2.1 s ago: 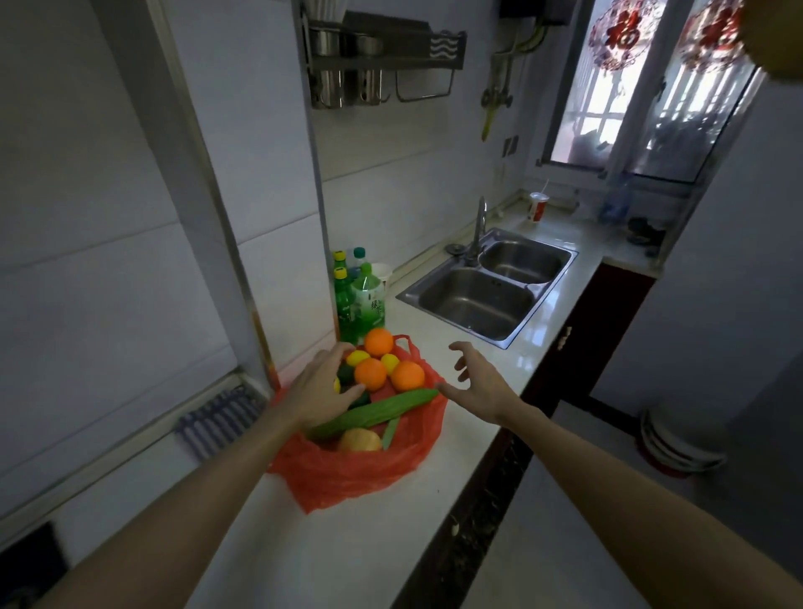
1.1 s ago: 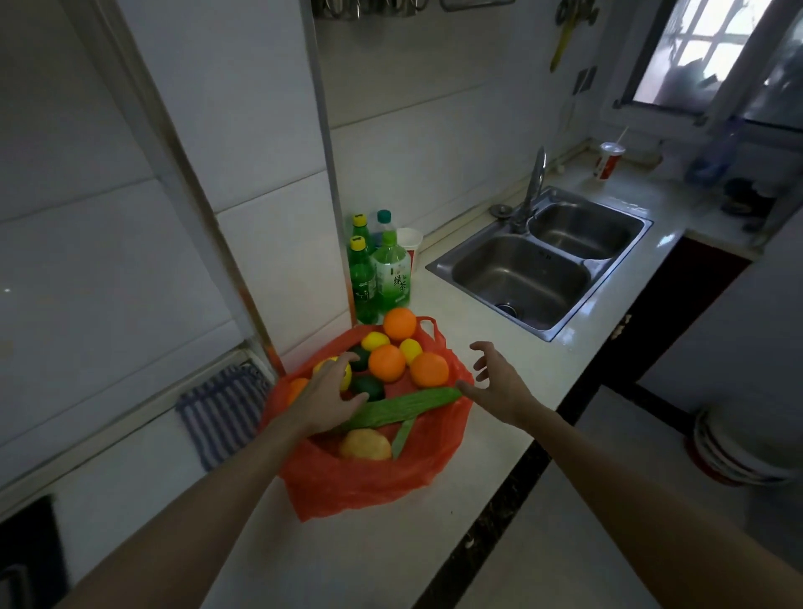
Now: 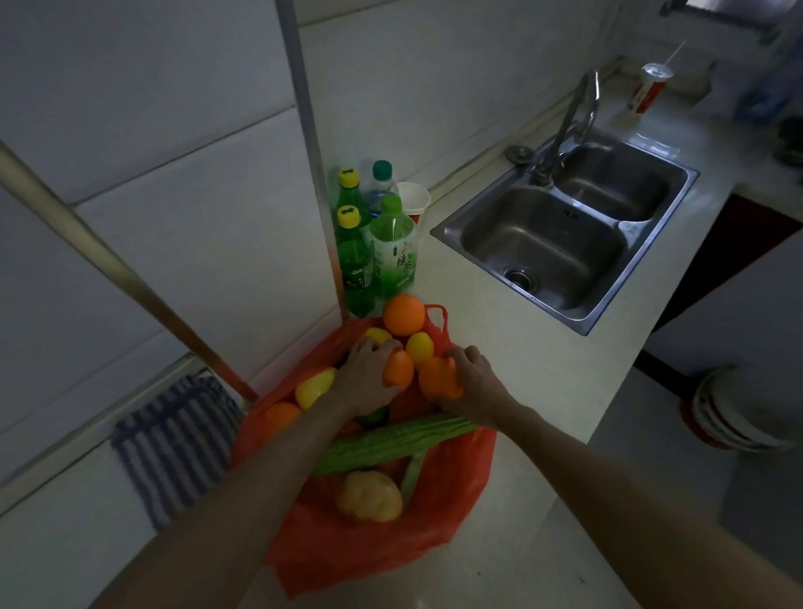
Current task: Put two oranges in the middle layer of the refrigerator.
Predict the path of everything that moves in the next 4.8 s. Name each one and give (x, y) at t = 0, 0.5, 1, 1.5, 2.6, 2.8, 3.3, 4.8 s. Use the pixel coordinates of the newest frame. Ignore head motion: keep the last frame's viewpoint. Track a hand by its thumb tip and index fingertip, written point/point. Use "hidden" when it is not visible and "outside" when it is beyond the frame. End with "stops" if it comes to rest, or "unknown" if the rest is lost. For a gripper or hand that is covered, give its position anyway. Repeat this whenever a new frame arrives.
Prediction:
orange: (395, 369) (378, 360) (345, 389) (183, 545) hidden hidden hidden hidden
orange: (440, 379) (433, 364) (441, 350) (364, 432) hidden hidden hidden hidden
left hand: (402, 386)/(399, 344) (386, 381)/(379, 333) (374, 409)/(336, 353) (239, 581)/(146, 511) unknown
right hand: (432, 400)/(442, 348) (429, 387)/(433, 331) (444, 382)/(439, 313) (372, 483)/(345, 381) unknown

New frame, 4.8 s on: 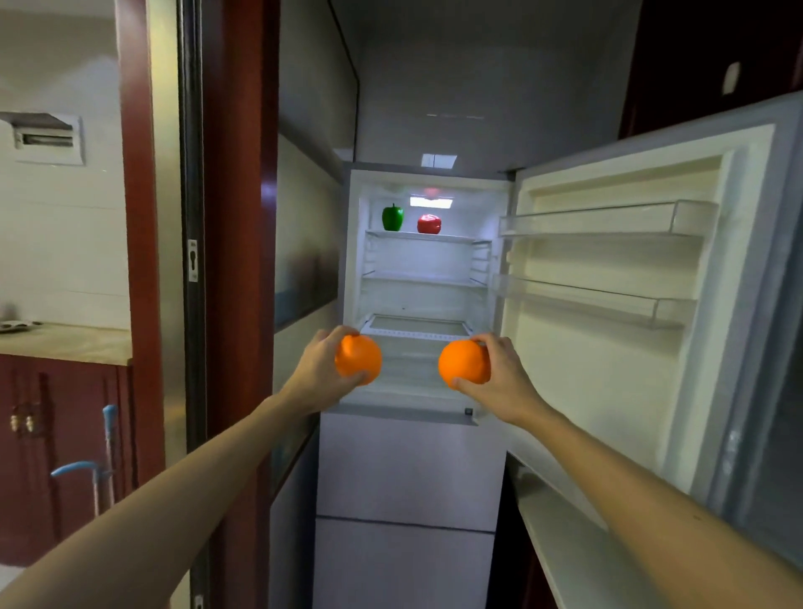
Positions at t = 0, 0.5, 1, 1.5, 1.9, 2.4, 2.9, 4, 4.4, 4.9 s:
orange: (358, 359) (361, 322) (367, 308) (374, 292) (380, 285) (385, 271) (396, 263) (402, 266) (398, 266) (387, 266)
orange: (464, 364) (449, 325) (438, 309) (430, 297) (430, 290) (426, 276) (427, 264) (425, 266) (424, 265) (434, 265)
left hand: (371, 376)/(358, 331) (369, 334)/(359, 298) (374, 316)/(365, 286) (383, 300)/(375, 273) (390, 293)/(381, 268) (394, 278)/(385, 256) (403, 267)/(394, 249) (407, 266)/(400, 252) (404, 267)/(397, 249) (398, 269)/(388, 248)
right hand: (453, 381)/(470, 340) (438, 339)/(457, 308) (429, 321)/(445, 294) (423, 309)/(435, 285) (424, 301)/(434, 278) (419, 284)/(431, 264) (419, 270)/(432, 253) (421, 269)/(430, 255) (420, 268)/(429, 251) (425, 273)/(438, 254)

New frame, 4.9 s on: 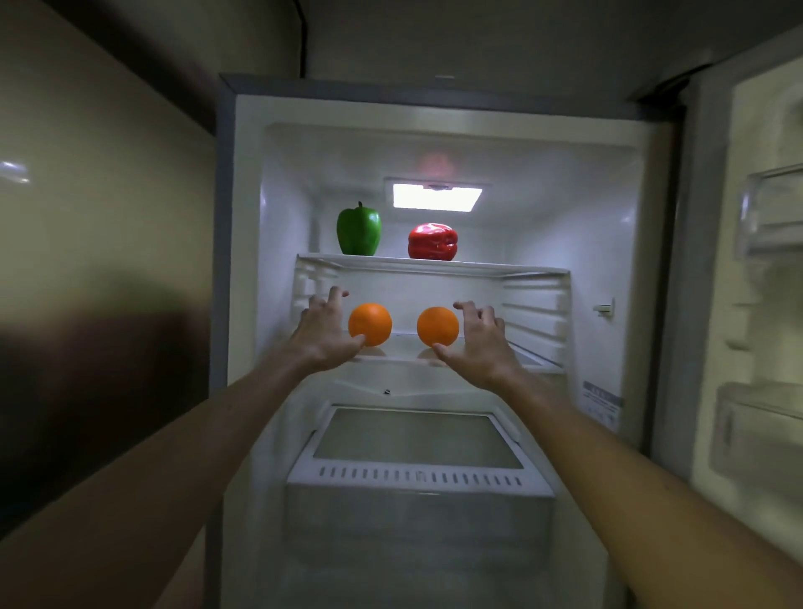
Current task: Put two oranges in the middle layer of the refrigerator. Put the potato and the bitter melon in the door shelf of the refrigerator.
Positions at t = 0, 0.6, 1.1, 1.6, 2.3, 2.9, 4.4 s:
left hand: (368, 340)/(346, 292) (367, 406)/(348, 340) (389, 482)/(375, 391) outside/(390, 559) unknown
right hand: (430, 345)/(456, 301) (461, 414)/(489, 352) (541, 502)/(575, 401) outside unknown

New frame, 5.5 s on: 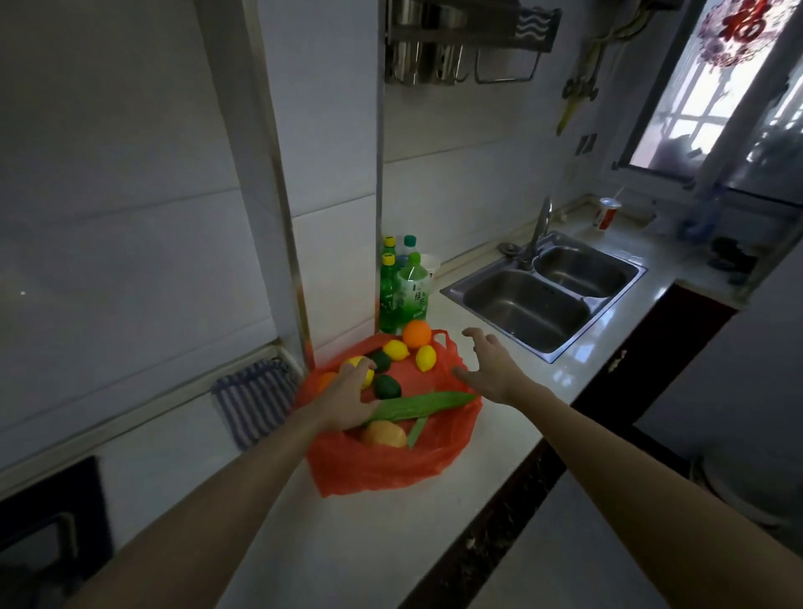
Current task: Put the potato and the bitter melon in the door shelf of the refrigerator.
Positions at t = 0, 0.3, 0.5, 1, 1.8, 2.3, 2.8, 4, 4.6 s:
potato: (384, 434) (384, 434) (384, 434) (384, 434) (402, 430) (386, 413) (273, 423) hidden hidden
green bitter melon: (412, 406) (412, 406) (412, 406) (412, 406) (408, 396) (412, 378) (343, 363) outside hidden
left hand: (387, 402)/(377, 368) (396, 410)/(380, 382) (397, 419)/(379, 392) (404, 431)/(382, 411) (416, 438)/(395, 408) (399, 427)/(380, 391) (294, 449)/(265, 400) unknown
right hand: (451, 370)/(462, 333) (438, 379)/(441, 344) (424, 393)/(423, 360) (411, 417)/(399, 387) (418, 402)/(407, 380) (423, 387)/(416, 365) (358, 378)/(355, 346) outside unknown

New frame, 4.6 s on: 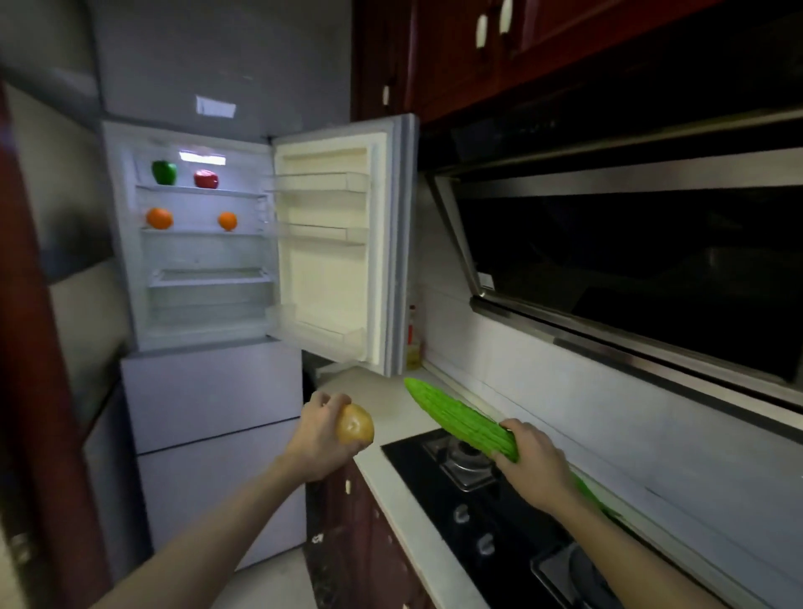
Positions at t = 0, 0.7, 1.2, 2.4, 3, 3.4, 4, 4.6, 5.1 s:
potato: (353, 426) (190, 393) (171, 358) (258, 281) (290, 281) (297, 297) (297, 321) stops
green bitter melon: (492, 437) (339, 385) (295, 342) (303, 219) (320, 215) (322, 224) (327, 230) stops
left hand: (370, 445)/(352, 402) (204, 408)/(193, 368) (183, 371)/(171, 337) (267, 291)/(262, 271) (295, 291)/(296, 274) (301, 307)/(308, 294) (304, 324)/(308, 318) (304, 311)/(306, 302) (323, 291)/(324, 283)
right hand: (493, 447)/(499, 419) (327, 388)/(335, 369) (284, 348)/(292, 330) (291, 224)/(296, 208) (305, 220)/(310, 206) (308, 226)/(316, 217) (309, 227)/(318, 223) (305, 216)/(318, 211) (342, 221)/(355, 210)

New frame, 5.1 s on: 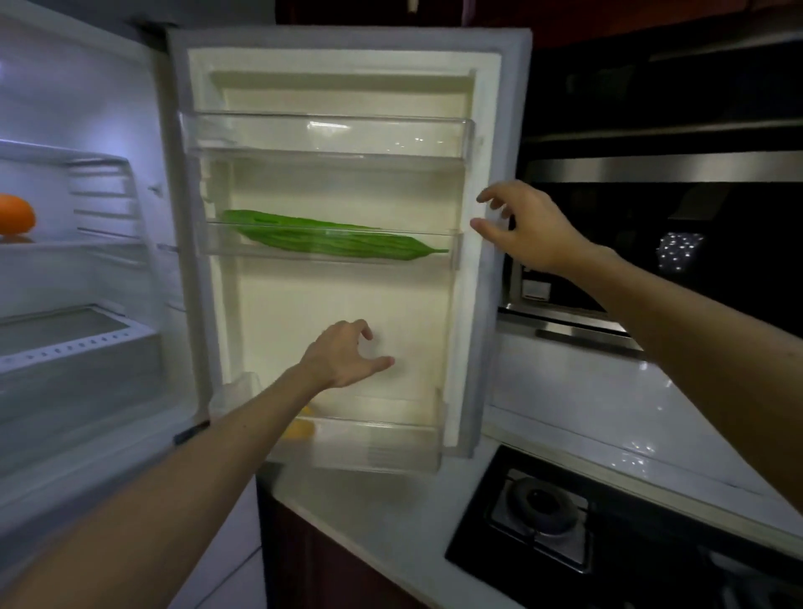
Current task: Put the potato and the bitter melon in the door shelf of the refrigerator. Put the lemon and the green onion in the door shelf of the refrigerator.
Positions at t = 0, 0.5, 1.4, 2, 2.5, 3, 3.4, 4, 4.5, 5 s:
left hand: (394, 358)/(370, 339) (643, 409)/(603, 370) outside outside outside outside outside outside outside outside
right hand: (471, 221)/(478, 198) outside unknown

